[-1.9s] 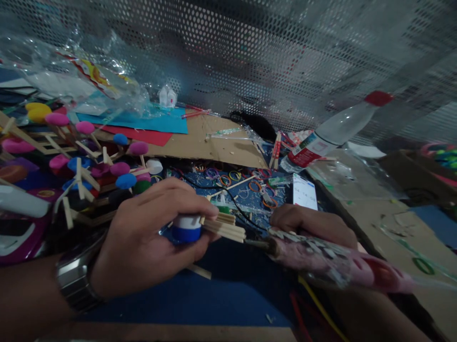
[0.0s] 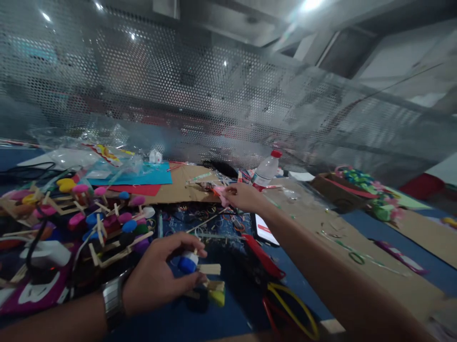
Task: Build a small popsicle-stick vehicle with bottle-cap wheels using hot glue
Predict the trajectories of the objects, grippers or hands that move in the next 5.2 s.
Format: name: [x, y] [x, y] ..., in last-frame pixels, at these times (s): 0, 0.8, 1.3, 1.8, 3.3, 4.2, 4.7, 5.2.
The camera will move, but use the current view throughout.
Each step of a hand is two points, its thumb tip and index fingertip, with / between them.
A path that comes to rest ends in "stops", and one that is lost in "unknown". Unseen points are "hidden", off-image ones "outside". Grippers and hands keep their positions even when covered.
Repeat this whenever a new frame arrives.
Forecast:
popsicle-stick vehicle with bottle-cap wheels: [204, 276] [206, 277] [204, 273] [200, 253] [207, 258] stops
short wooden stick: hidden hidden hidden [227, 249] [223, 258] stops
left hand: [205, 273]/[203, 253] [207, 281]/[208, 245] [207, 273]/[206, 238] [201, 255]/[201, 251] [203, 262]/[208, 263] [203, 262]/[209, 262] [203, 262]/[205, 265] [204, 261]/[205, 268]
right hand: [218, 195]/[217, 196] [205, 265]/[193, 228] [205, 243]/[198, 215] [227, 264]/[229, 225] [223, 274]/[220, 235] [223, 274]/[221, 236] [224, 271]/[217, 240] [225, 271]/[216, 240]

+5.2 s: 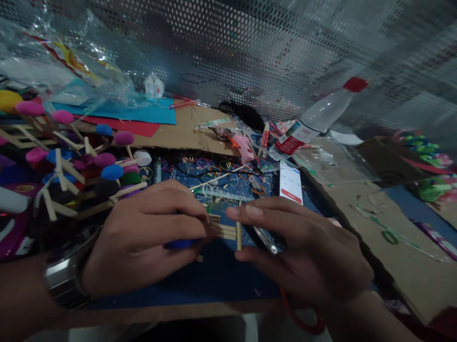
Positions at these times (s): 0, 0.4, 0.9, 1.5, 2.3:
popsicle-stick vehicle with bottle-cap wheels: [212, 229] [213, 229] [213, 228] [193, 207] [209, 229]
short wooden stick: [239, 237] [240, 236] [239, 234] [204, 180] [202, 216]
left hand: [207, 231]/[207, 243] [207, 231]/[207, 243] [205, 232]/[209, 240] [194, 194]/[192, 189] [207, 252]/[209, 192]
right hand: [237, 246]/[238, 209] [239, 249]/[241, 208] [239, 258]/[249, 202] [217, 240]/[218, 206] [240, 248]/[233, 237]

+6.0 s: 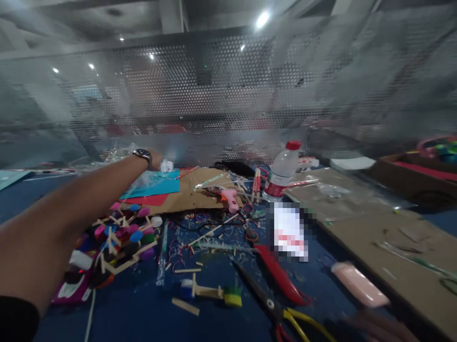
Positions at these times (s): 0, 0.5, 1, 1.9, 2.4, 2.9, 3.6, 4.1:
large clear plastic bag: [139, 160] [143, 151] [135, 141] [173, 205] [165, 192] [178, 152] [185, 169] [171, 165]
small packet of white clay: [166, 166] [167, 160] [176, 156] [230, 215] [202, 206] [118, 141] outside outside
left hand: [170, 167]/[171, 161] [167, 159]/[167, 153] [162, 161]/[166, 159] [218, 213]/[222, 195] [203, 200]/[202, 197] [111, 130]/[108, 136] outside outside

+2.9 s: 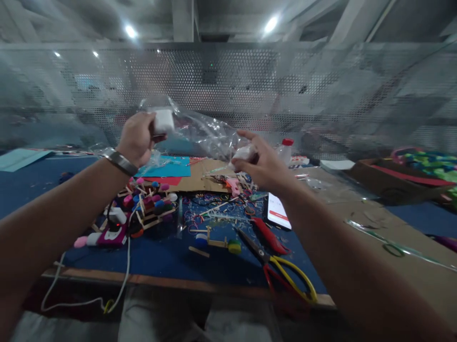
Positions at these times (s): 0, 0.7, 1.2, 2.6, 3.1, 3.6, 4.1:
large clear plastic bag: [204, 133] [198, 154] [187, 149] stops
small packet of white clay: [164, 121] [136, 293] [147, 306] [217, 188] [215, 204] stops
left hand: [158, 112]/[157, 116] [140, 289]/[145, 283] [154, 289]/[150, 309] [218, 188]/[216, 192] [218, 195]/[213, 203] stops
right hand: [231, 161]/[235, 133] [220, 160]/[220, 159] [197, 216]/[197, 218] [216, 191]/[222, 196] [209, 205]/[217, 207] stops

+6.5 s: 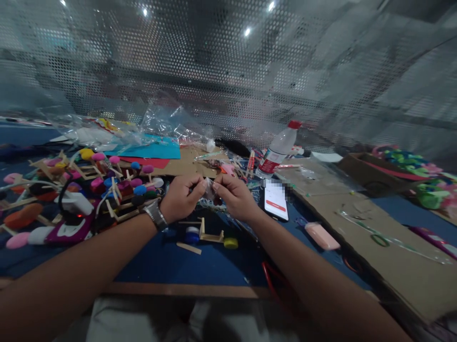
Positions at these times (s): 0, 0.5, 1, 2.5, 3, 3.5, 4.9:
left hand: [208, 181]/[198, 196] [221, 194]/[217, 171] [219, 192]/[215, 171] [212, 179]/[212, 174] [215, 181]/[207, 181] [215, 177]/[207, 179] [212, 175]/[205, 177]
right hand: [208, 183]/[217, 193] [210, 180]/[217, 189] [213, 177]/[222, 188] [217, 176]/[220, 175] [212, 177]/[218, 182] [214, 173]/[219, 181] [213, 174]/[219, 182]

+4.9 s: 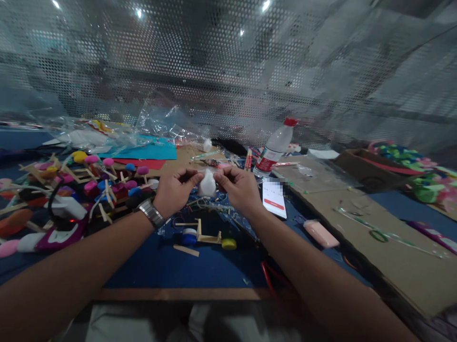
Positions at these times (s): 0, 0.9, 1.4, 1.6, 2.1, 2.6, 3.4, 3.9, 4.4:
left hand: [208, 175]/[202, 178] [208, 174]/[204, 176] [204, 168]/[199, 172] [198, 168]/[195, 168] [203, 173]/[200, 174] [206, 175]/[204, 177] [215, 191]/[208, 180] [211, 189]/[208, 180] [207, 190]/[207, 187]
right hand: [209, 174]/[215, 183] [210, 173]/[217, 182] [217, 168]/[217, 178] [208, 177]/[212, 178] [211, 176]/[214, 183] [215, 174]/[216, 182] [214, 177]/[216, 184] [210, 183]/[216, 186] [203, 189]/[205, 181]

